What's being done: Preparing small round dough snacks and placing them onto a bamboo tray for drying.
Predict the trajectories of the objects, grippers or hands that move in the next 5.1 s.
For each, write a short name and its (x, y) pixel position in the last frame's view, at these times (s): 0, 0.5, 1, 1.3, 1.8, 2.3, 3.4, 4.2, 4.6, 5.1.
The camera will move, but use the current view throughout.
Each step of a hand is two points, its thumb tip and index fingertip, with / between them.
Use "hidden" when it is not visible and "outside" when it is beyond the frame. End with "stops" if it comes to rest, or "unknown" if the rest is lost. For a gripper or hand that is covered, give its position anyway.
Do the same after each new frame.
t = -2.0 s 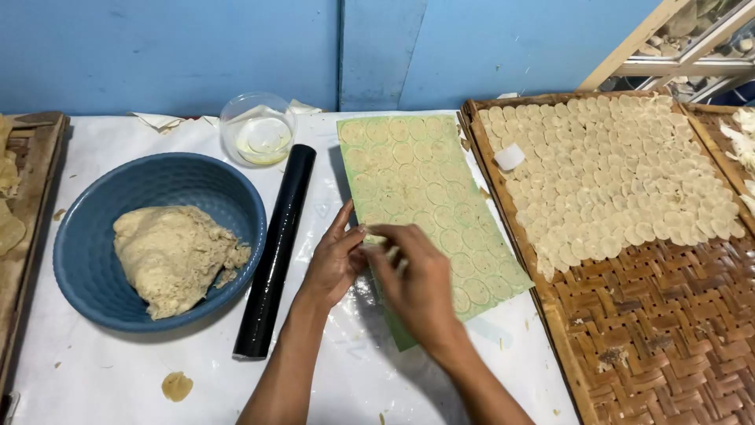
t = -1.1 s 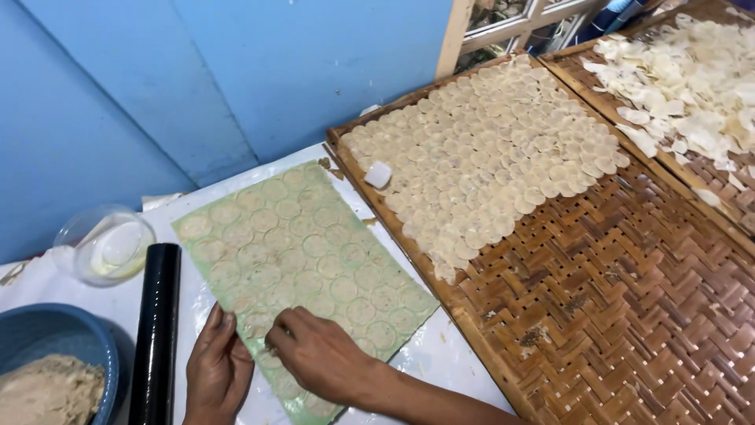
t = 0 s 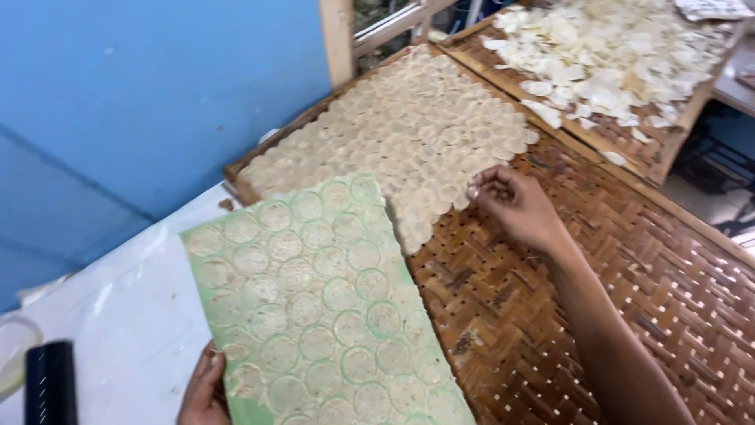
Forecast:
green sheet with cut dough: (313, 325) (388, 313) (392, 317) (399, 303) (418, 302) (419, 305) (422, 302) (425, 298) (422, 297) (428, 306)
small round dough disc: (464, 198) (531, 131) (530, 135) (530, 132) (537, 132) (537, 132) (537, 132) (537, 132) (537, 132) hidden
small round dough disc: hidden hidden hidden hidden (349, 243) (349, 252) (449, 198) (555, 137) (551, 136) (543, 132)
small round dough disc: hidden hidden hidden hidden hidden hidden hidden (390, 230) (386, 228) (386, 246)
left hand: (220, 358)/(226, 339) (306, 334)/(314, 316) (310, 337)/(319, 321) (319, 316)/(328, 302) (330, 295)/(343, 275) (337, 295)/(352, 267) (337, 298)/(349, 271) (341, 309)/(352, 286) (339, 304)/(351, 281) (344, 296)/(358, 270)
right hand: (472, 196)/(471, 192) (530, 132)/(529, 128) (541, 132)/(543, 131) (542, 129)/(541, 118) (481, 170)/(475, 159) (365, 257)/(355, 239) (463, 205)/(458, 194) (560, 136)/(570, 125) (560, 133)/(562, 129) (413, 240)/(405, 227)

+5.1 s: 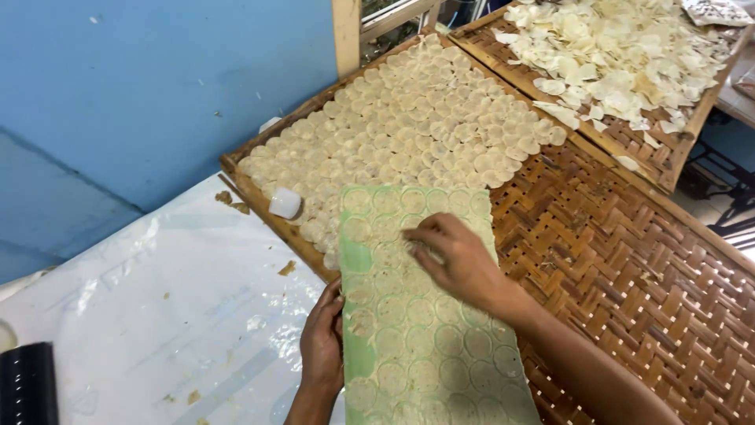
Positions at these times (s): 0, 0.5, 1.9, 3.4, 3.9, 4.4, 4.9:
small round dough disc: (387, 256) (381, 257) (404, 252) (519, 164) (546, 151) stops
right hand: (413, 248)/(404, 234) (392, 262)/(384, 249) (414, 250)/(406, 242) (512, 164)/(515, 150) (390, 240)/(387, 225) (389, 240)/(386, 220) (396, 239)/(394, 229)

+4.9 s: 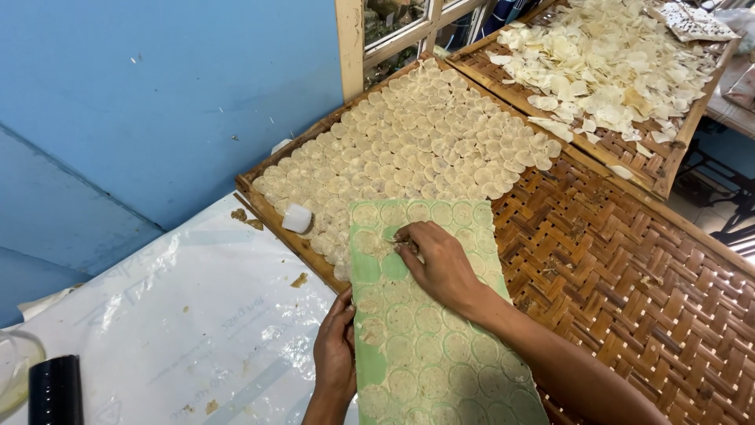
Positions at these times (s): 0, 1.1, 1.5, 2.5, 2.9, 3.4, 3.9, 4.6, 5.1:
small round dough disc: (395, 240) (521, 184) (529, 172) (528, 180) stops
right hand: (401, 247)/(399, 238) (529, 184)/(531, 182) (535, 171)/(538, 167) (446, 228)/(448, 240) (437, 263)/(439, 250) (438, 270)/(437, 256) (443, 270)/(441, 255) (415, 272)/(409, 260) (424, 276)/(416, 267)

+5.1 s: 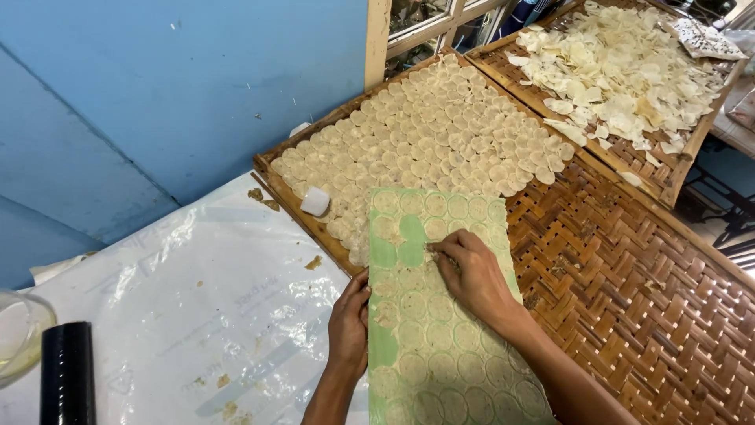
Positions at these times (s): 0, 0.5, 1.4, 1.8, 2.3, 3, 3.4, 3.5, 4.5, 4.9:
small round dough disc: (385, 227) (382, 226) (384, 221) (390, 229) (469, 195) (536, 175) stops
right hand: (439, 259)/(431, 250) (441, 260)/(441, 253) (389, 232)/(389, 223) (395, 235)/(390, 229) (471, 200)/(467, 190) (540, 179)/(544, 172) (536, 172)/(541, 172) (536, 171)/(544, 168) (440, 230)/(438, 211) (458, 218)/(456, 206)

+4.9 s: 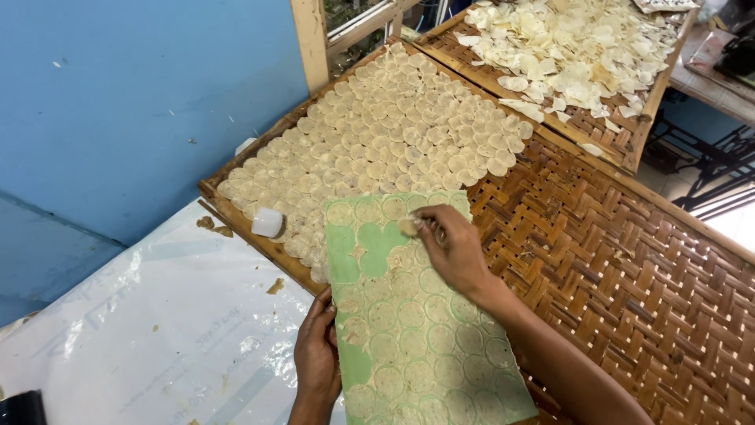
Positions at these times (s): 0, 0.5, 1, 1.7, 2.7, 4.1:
small round dough disc: (409, 227) (490, 196) (487, 174) (492, 172) (488, 176) (488, 179)
right hand: (419, 222)/(415, 210) (496, 192)/(498, 185) (491, 172)/(497, 168) (495, 172)/(499, 167) (497, 174)/(501, 164) (401, 211)/(402, 206)

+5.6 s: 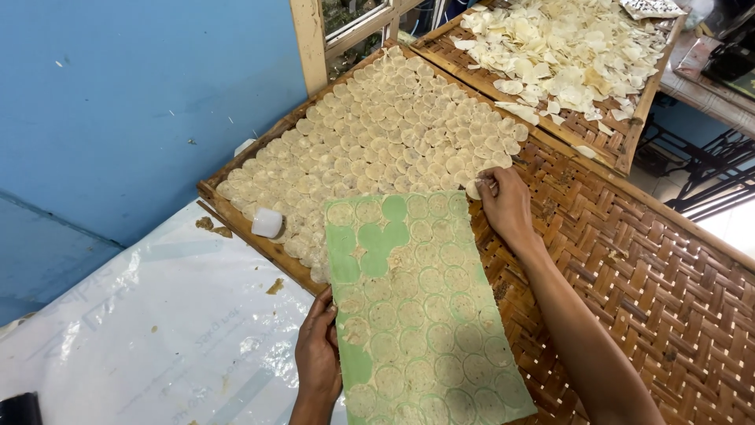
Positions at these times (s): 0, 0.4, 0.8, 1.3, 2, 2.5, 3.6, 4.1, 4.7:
right hand: (481, 187)/(485, 180) (482, 183)/(484, 174) (412, 217)/(408, 203) (371, 225)/(372, 216) (371, 225)/(371, 214) (384, 204)/(382, 192) (365, 224)/(367, 211) (382, 208)/(383, 198) (402, 209)/(395, 202)

